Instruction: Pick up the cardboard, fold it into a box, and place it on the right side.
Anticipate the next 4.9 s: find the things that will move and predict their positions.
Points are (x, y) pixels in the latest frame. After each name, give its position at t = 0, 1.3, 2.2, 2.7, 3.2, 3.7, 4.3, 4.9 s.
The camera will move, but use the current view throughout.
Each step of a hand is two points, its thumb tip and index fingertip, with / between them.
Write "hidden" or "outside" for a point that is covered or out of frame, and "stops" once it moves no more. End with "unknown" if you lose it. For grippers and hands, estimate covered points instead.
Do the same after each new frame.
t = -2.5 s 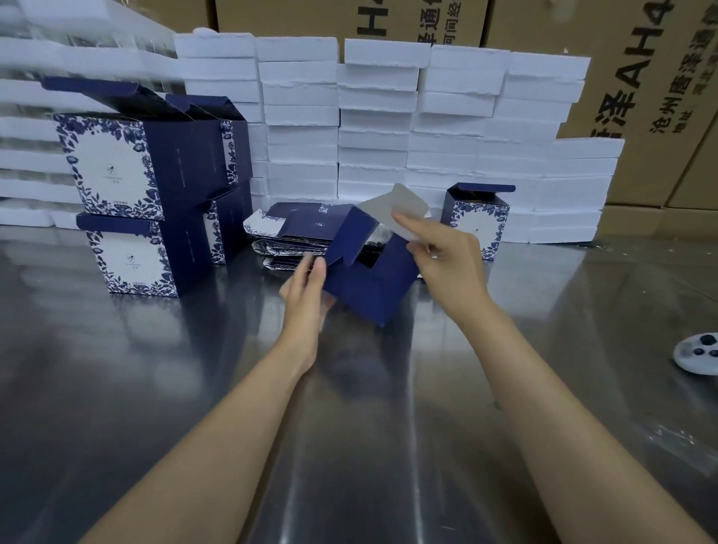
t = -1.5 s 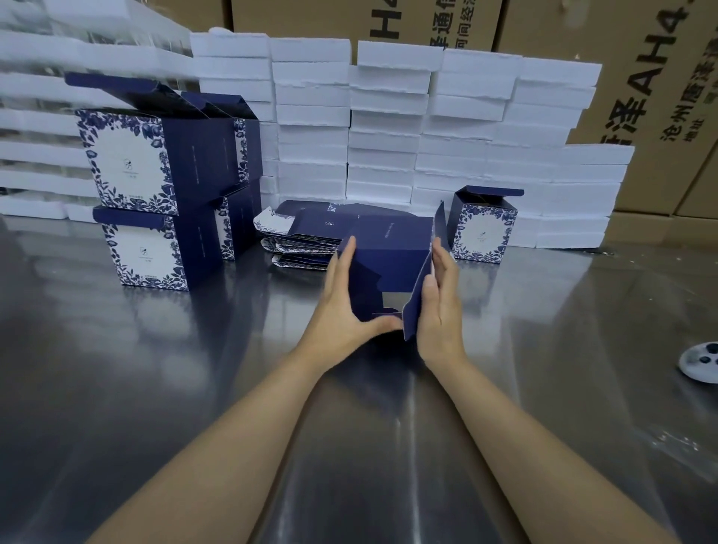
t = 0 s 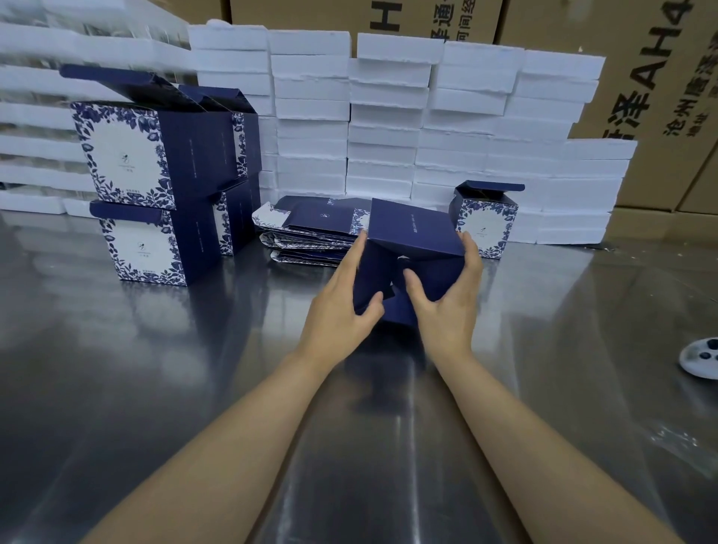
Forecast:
navy floral cardboard box: (408, 261) (388, 259) (393, 265) (384, 285) (385, 298) (408, 304) stops
left hand: (379, 294)/(363, 228) (316, 269)/(318, 269) (368, 284)/(341, 241) (348, 258)/(351, 265) (337, 247)/(347, 280) (361, 247)/(371, 276) (364, 265)/(375, 281) (344, 260)/(368, 261)
right hand: (413, 269)/(465, 234) (432, 301)/(421, 291) (422, 263)/(454, 223) (434, 261)/(417, 246) (424, 259)/(430, 245) (448, 266)/(461, 262) (442, 245)/(451, 260) (432, 246)/(430, 252)

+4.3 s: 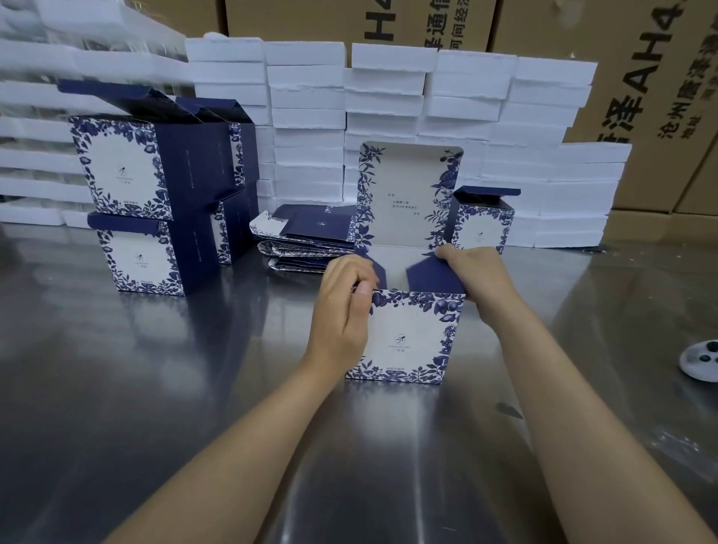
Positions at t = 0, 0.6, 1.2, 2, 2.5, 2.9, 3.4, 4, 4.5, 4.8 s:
navy floral cardboard box: (405, 316) (402, 314) (388, 304) (384, 300) (376, 299) (373, 300) (370, 299) (357, 302) (351, 311) (351, 310)
left hand: (359, 273)/(371, 289) (339, 269)/(364, 269) (338, 264)/(328, 234) (336, 266)/(333, 232) (400, 261)/(392, 244) (368, 233)/(361, 257) (369, 220)/(371, 222) (342, 250)/(338, 241) (335, 239)/(317, 245) (334, 239)/(316, 245)
right hand: (437, 252)/(447, 267) (428, 253)/(426, 259) (434, 248)/(415, 243) (385, 256)/(385, 249) (389, 244)/(385, 236) (399, 235)/(394, 235) (411, 219)/(399, 224) (421, 232)/(403, 231) (387, 259)/(389, 267) (388, 271)/(376, 258)

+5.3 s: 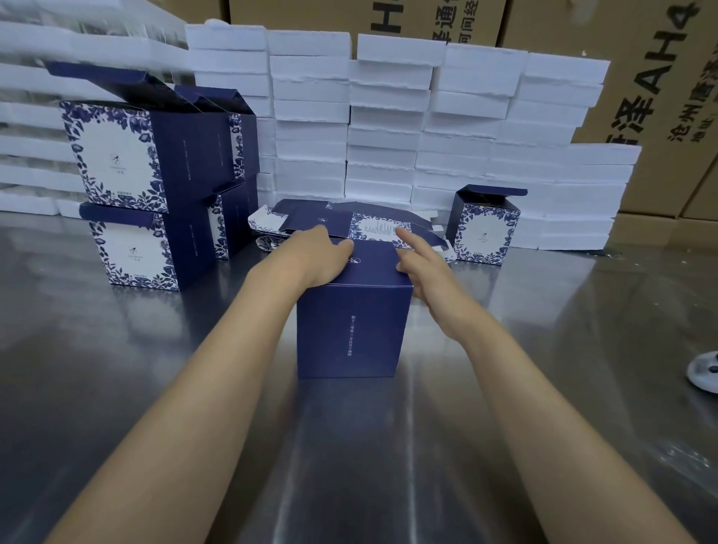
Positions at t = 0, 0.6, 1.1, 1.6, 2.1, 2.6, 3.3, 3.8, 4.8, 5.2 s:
navy floral cardboard box: (352, 310) (352, 310) (352, 309) (353, 311) (353, 313) (353, 321) (373, 326) (387, 307) stops
left hand: (346, 236)/(322, 233) (354, 241)/(323, 228) (360, 245)/(329, 238) (367, 245)/(338, 232) (372, 245)/(344, 231) (385, 269)/(359, 225) (385, 281)/(325, 269) (351, 250)/(339, 245) (384, 256)/(366, 222) (380, 250)/(384, 235)
right hand: (393, 258)/(390, 230) (391, 264)/(381, 259) (392, 267)/(392, 263) (395, 249)/(399, 225) (400, 246)/(400, 231) (413, 247)/(404, 247) (399, 291)/(386, 252) (408, 260)/(419, 254) (421, 259)/(423, 267) (433, 255)/(430, 256)

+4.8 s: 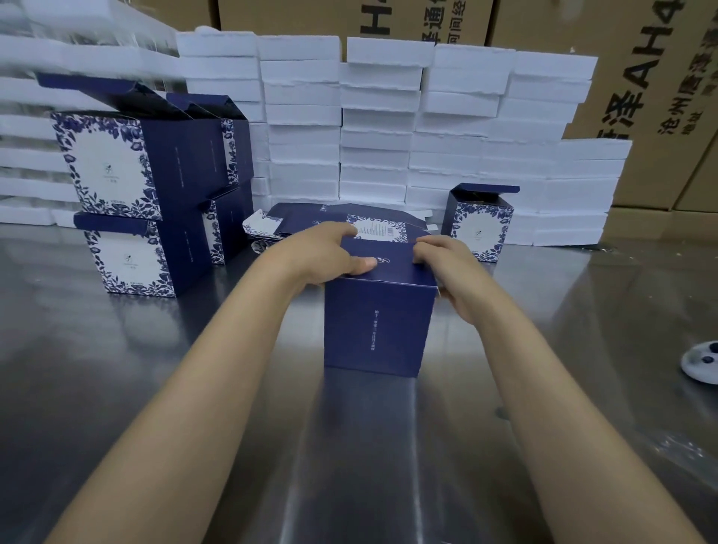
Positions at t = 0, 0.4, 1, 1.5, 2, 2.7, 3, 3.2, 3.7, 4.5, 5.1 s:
navy floral cardboard box: (378, 306) (378, 305) (379, 298) (500, 273) (487, 248) stops
navy floral cardboard box: (357, 224) (357, 224) (357, 224) (357, 224) (357, 224) (357, 224) (357, 224) (357, 224) (357, 224) (349, 227) (354, 191)
left hand: (377, 257)/(358, 224) (372, 251)/(376, 236) (321, 234)/(322, 219) (451, 310)/(461, 267) (452, 293)/(459, 262) (391, 308)/(410, 300) (328, 313)/(341, 312) (317, 306)/(335, 297) (316, 293)/(331, 280) (322, 290)/(338, 277) (322, 290)/(340, 278)
right hand: (413, 259)/(415, 267) (425, 254)/(422, 255) (408, 271)/(408, 257) (510, 269)/(525, 254) (494, 248)/(514, 223) (399, 300)/(403, 248) (326, 319)/(338, 263) (321, 302)/(328, 257) (351, 263)/(361, 239) (355, 263)/(351, 248) (379, 243)/(370, 210)

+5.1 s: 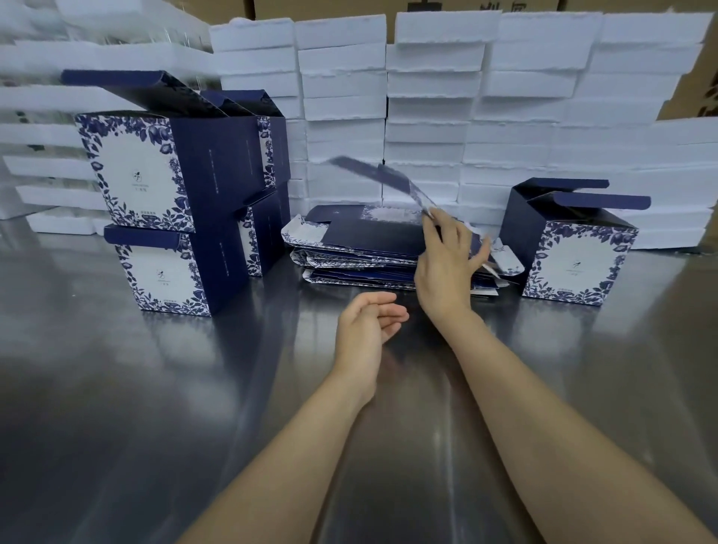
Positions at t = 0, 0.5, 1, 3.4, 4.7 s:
navy floral cardboard box: (409, 193) (447, 198) (393, 304) (348, 312) (386, 283)
left hand: (374, 312)/(396, 299) (334, 275)/(332, 276) (320, 302)/(357, 304) (328, 335)/(346, 334) (322, 286)/(319, 311)
right hand: (439, 254)/(427, 216) (591, 152)/(571, 81) (421, 297)/(413, 273) (378, 435)/(375, 300) (473, 310)/(446, 293)

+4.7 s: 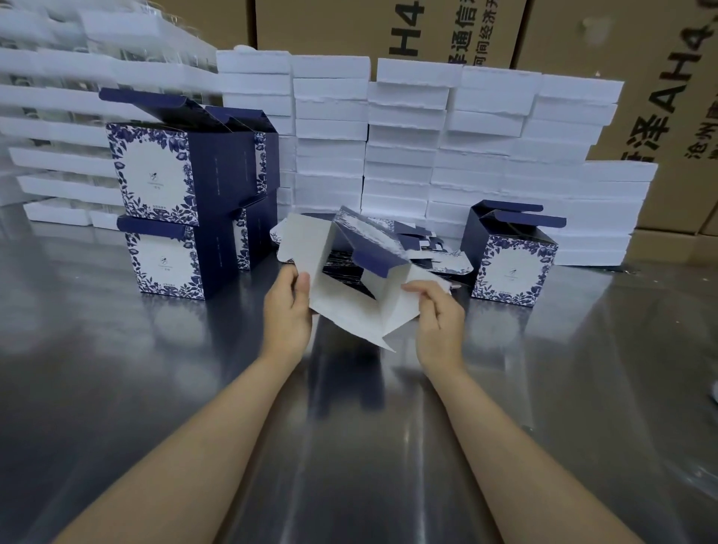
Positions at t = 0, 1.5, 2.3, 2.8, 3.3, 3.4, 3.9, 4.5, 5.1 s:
navy floral cardboard box: (357, 275) (376, 279) (389, 276) (391, 274) (373, 279) (373, 282) (371, 289) stops
left hand: (304, 274)/(301, 294) (331, 286)/(326, 285) (367, 330)/(366, 266) (365, 315)/(362, 261) (373, 293)/(372, 269) (369, 289)/(363, 264) (367, 301)/(362, 297) (363, 300)/(369, 292) (320, 277)/(334, 317)
right hand: (423, 298)/(402, 282) (426, 265)/(387, 240) (425, 266)/(402, 220) (403, 273)/(400, 202) (391, 278)/(374, 227) (393, 284)/(367, 236) (396, 279)/(367, 245) (394, 285)/(369, 256) (397, 285)/(375, 258)

